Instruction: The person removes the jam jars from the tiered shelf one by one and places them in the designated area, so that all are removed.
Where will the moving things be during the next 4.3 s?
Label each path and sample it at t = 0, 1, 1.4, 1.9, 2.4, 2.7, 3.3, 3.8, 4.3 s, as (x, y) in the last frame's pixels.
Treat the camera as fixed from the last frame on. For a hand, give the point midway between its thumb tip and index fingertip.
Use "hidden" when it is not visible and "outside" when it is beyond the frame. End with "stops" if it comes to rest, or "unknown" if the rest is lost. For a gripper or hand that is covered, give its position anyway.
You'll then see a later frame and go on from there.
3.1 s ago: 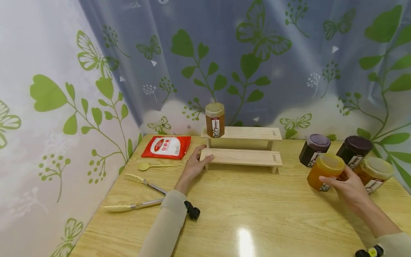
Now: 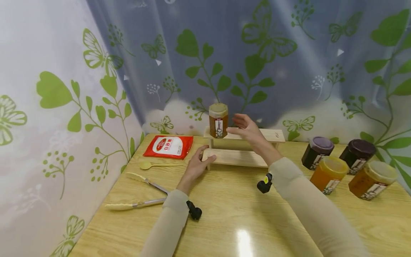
amber jam jar with pale lid: (218, 121) (220, 122) (226, 124) (231, 128) (234, 135) (241, 141) (264, 154) (289, 167) (312, 183)
right hand: (230, 122) (218, 121) (224, 123) (228, 126) (232, 132) (239, 138) (260, 150) (287, 160) (310, 175)

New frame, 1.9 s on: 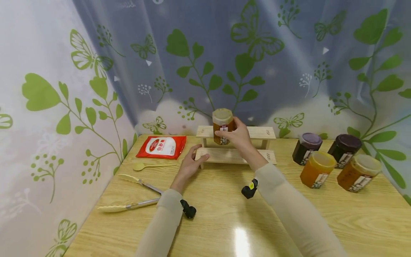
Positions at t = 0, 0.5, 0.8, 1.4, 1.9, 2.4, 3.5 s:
amber jam jar with pale lid: (223, 127) (227, 134) (234, 139) (256, 152) (280, 163) (303, 178) (349, 195)
right hand: (220, 125) (224, 131) (231, 136) (252, 147) (278, 157) (300, 171) (344, 182)

